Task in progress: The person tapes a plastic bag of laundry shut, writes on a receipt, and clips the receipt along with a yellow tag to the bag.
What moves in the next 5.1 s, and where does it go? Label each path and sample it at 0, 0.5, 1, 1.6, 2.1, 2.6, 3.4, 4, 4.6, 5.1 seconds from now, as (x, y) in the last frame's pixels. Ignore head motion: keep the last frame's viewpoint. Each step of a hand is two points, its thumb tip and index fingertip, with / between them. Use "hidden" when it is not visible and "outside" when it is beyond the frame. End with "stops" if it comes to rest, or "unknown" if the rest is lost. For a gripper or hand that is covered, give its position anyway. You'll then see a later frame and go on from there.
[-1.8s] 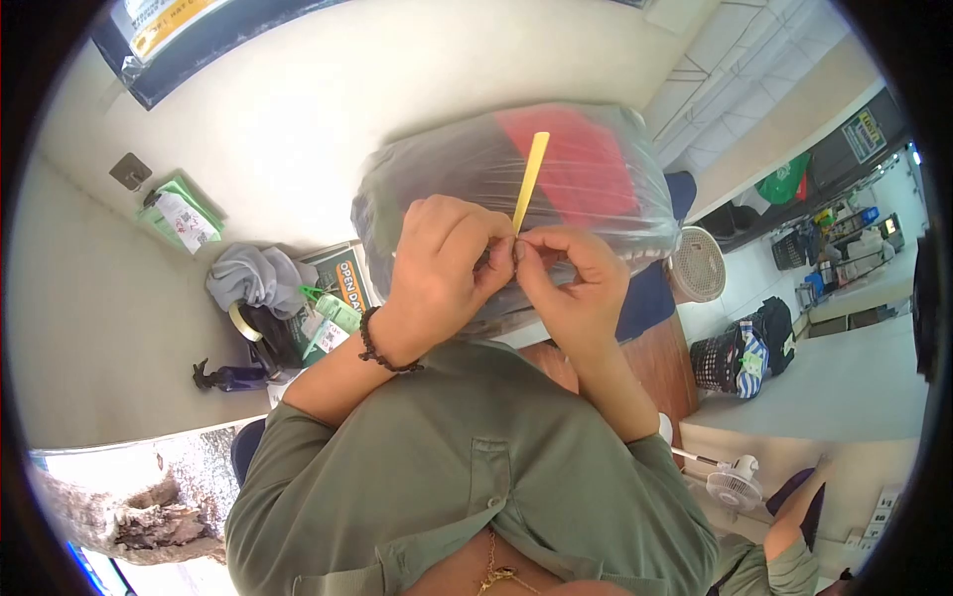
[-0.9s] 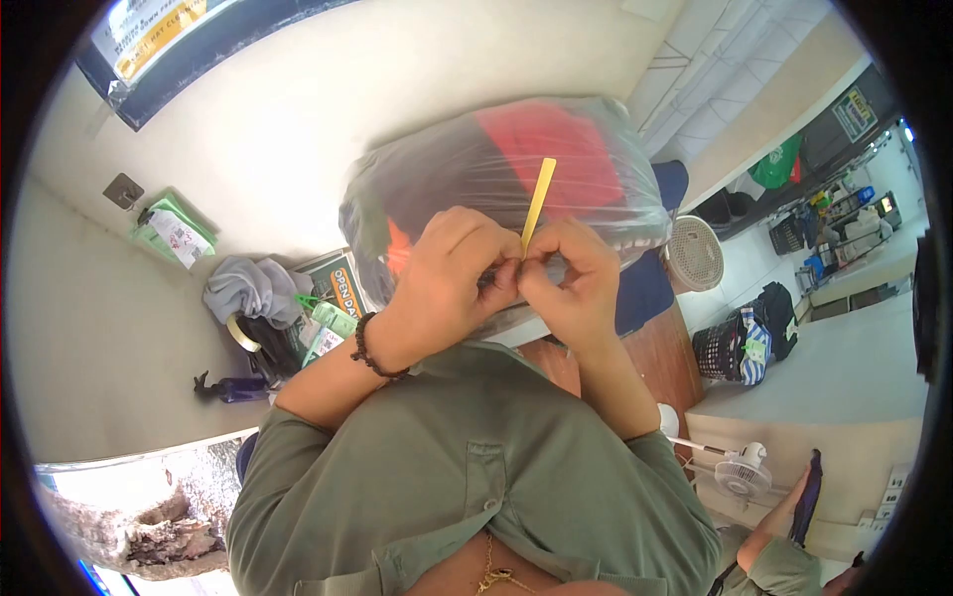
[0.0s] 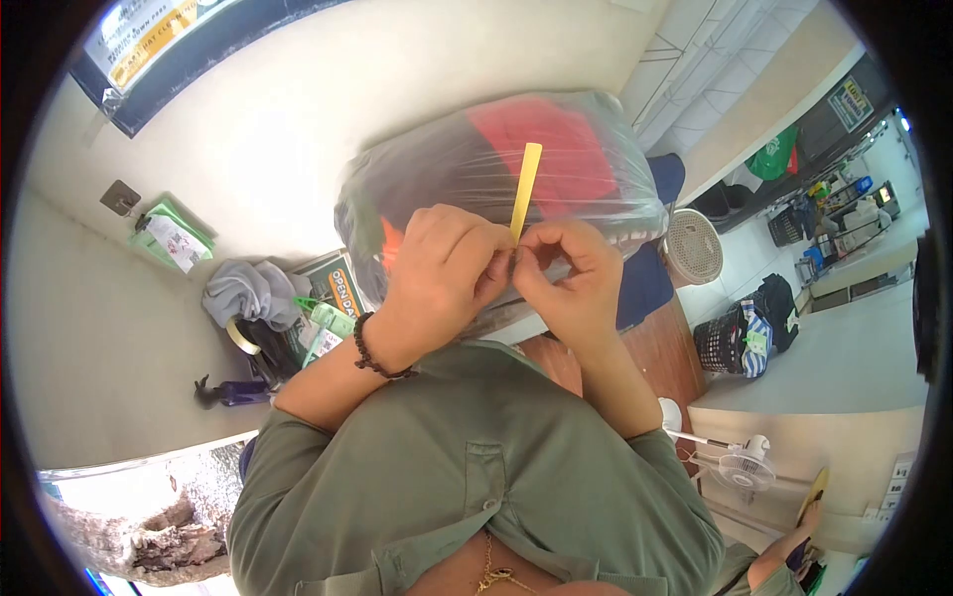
white printed sticker label: (526, 191) (551, 207) (627, 318) (739, 355) (728, 483) (674, 514) (694, 501) (713, 487) (745, 459) (746, 465)
left hand: (494, 255)/(502, 243) (512, 260)/(516, 248) (587, 331)/(595, 326) (715, 348)/(719, 348) (725, 448)/(726, 452) (685, 480)/(681, 486) (700, 470)/(695, 473) (711, 457)/(706, 461) (728, 455)/(729, 456) (730, 460)/(733, 460)
right hand: (520, 256)/(529, 247) (533, 262)/(540, 254) (621, 322)/(612, 299) (738, 357)/(728, 351) (737, 466)/(729, 461) (685, 491)/(679, 488) (705, 487)/(701, 478) (721, 484)/(718, 493) (721, 465)/(727, 468) (718, 470)/(725, 474)

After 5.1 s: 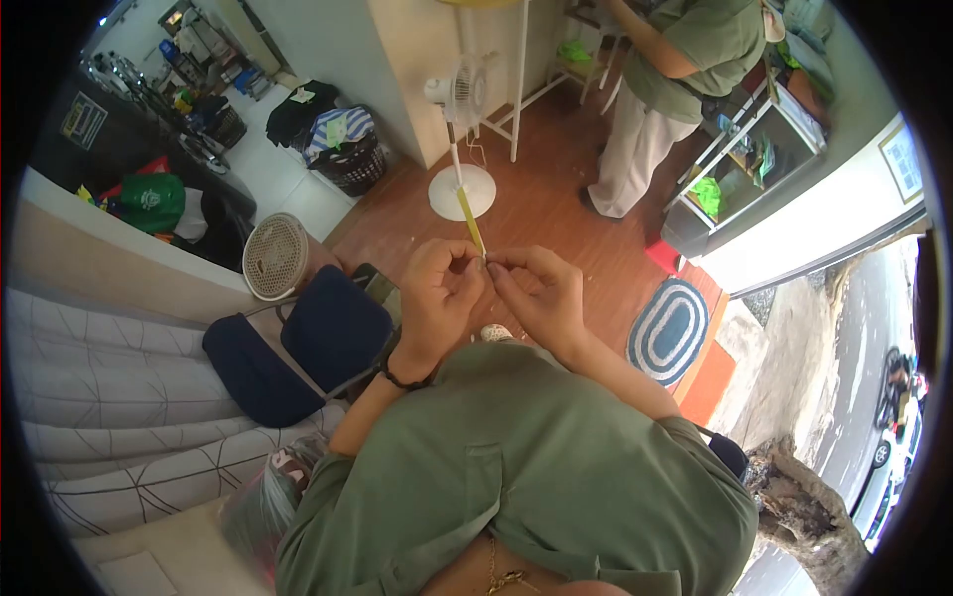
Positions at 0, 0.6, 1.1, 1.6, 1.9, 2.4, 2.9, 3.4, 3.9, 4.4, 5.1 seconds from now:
white printed sticker label: (472, 222) (513, 235) (531, 243) (533, 244) (524, 251) (509, 233) (543, 242) (549, 262) (530, 252) (524, 236) (538, 236)
left hand: (475, 261)/(473, 256) (503, 286)/(506, 275) (511, 292)/(515, 282) (510, 288)/(509, 277) (504, 281)/(508, 275) (498, 272)/(497, 264) (528, 289)/(518, 277) (515, 289)/(513, 284) (498, 278)/(496, 271) (479, 262)/(489, 261) (478, 258)/(483, 251)
right hand: (495, 271)/(496, 257) (522, 282)/(532, 280) (528, 291)/(536, 286) (524, 287)/(530, 283) (528, 278)/(528, 277) (518, 277)/(519, 264) (534, 292)/(540, 280) (645, 323)/(655, 317) (667, 425)/(673, 426) (541, 253)/(516, 250) (512, 247)/(502, 252)

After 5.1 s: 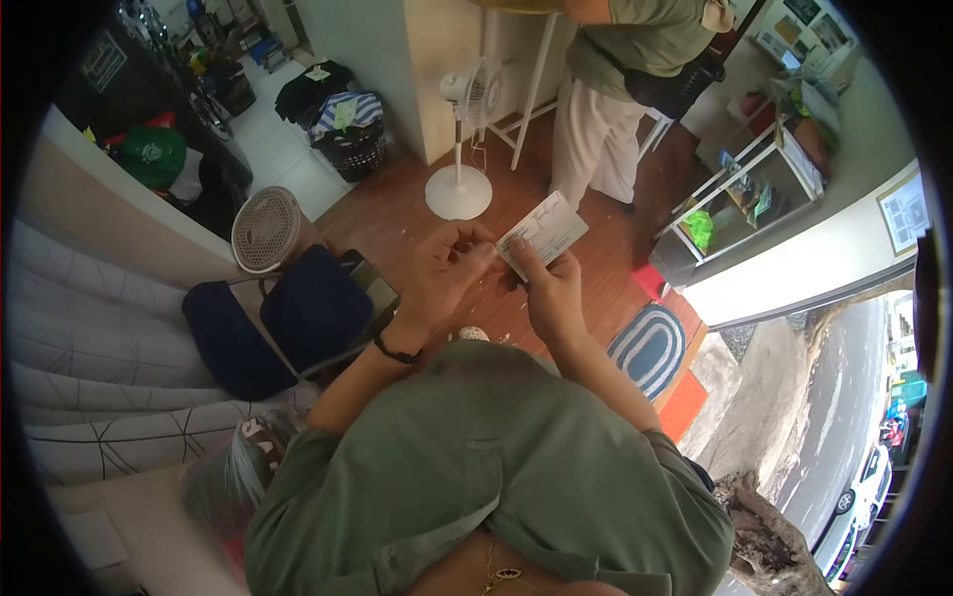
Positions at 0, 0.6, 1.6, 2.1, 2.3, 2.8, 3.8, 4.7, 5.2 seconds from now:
white printed sticker label: (542, 234) (541, 232) (533, 239) (506, 219) (505, 216) (507, 214) (491, 210) (511, 225) (509, 217)
left hand: (480, 248)/(486, 242) (481, 246)/(489, 241) (479, 253)/(478, 247) (474, 254)/(479, 251) (470, 252)/(475, 247) (485, 257)/(485, 244) (482, 254)/(480, 243) (488, 274)/(491, 257) (487, 261)/(485, 249)
right hand: (516, 240)/(505, 245) (512, 240)/(502, 243) (495, 247)/(493, 248) (497, 249)/(496, 240) (500, 245)/(518, 229) (503, 255)/(508, 248) (499, 255)/(503, 244) (507, 268)/(510, 261) (505, 263)/(508, 254)

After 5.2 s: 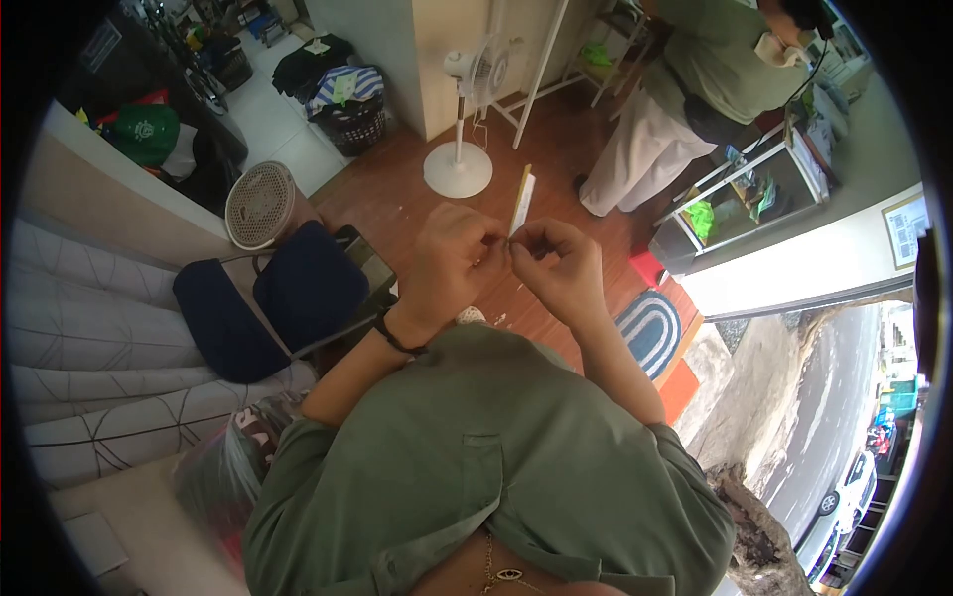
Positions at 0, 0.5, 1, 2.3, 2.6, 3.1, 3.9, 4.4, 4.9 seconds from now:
white printed sticker label: (523, 201) (509, 204) (471, 135) (483, 338) (509, 527) outside outside outside outside
yellow sticker backing paper: hidden hidden hidden hidden (475, 506) (546, 566) hidden hidden hidden
left hand: (498, 247)/(496, 235) (508, 261)/(502, 242) (483, 176)/(474, 166) (455, 355)/(455, 339) (478, 524)/(476, 521) (538, 578)/(530, 583) outside (465, 585)/outside (494, 570)/(480, 582)
right hand: (517, 250)/(520, 240) (515, 250)/(520, 246) (489, 168)/(491, 166) (477, 328)/(478, 337) (500, 510)/(504, 528) outside outside outside (458, 589)/outside

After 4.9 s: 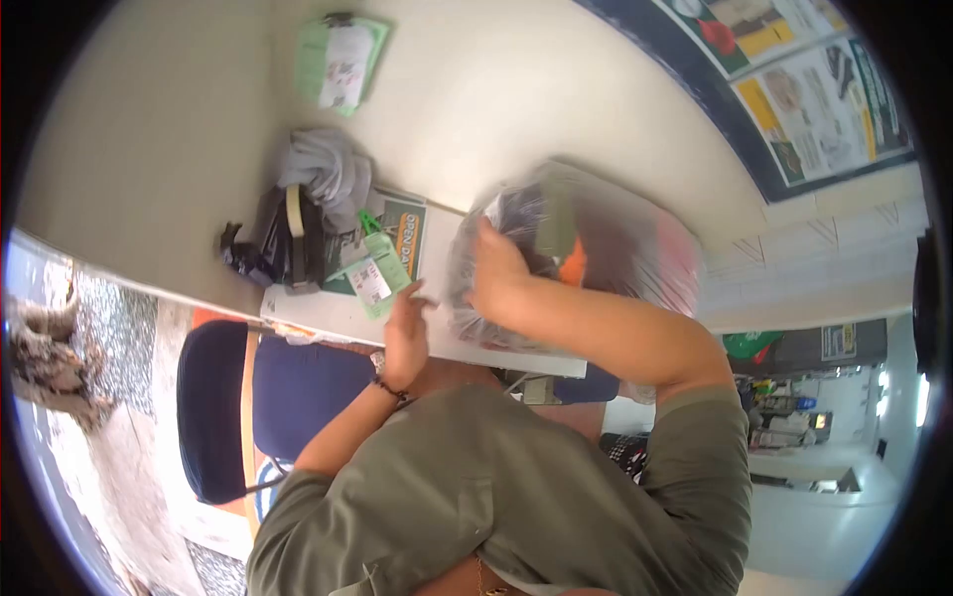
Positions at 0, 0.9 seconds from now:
left hand: (416, 311)/(425, 289) (554, 425)/(549, 381)
right hand: (475, 288)/(472, 240) (572, 458)/(578, 438)

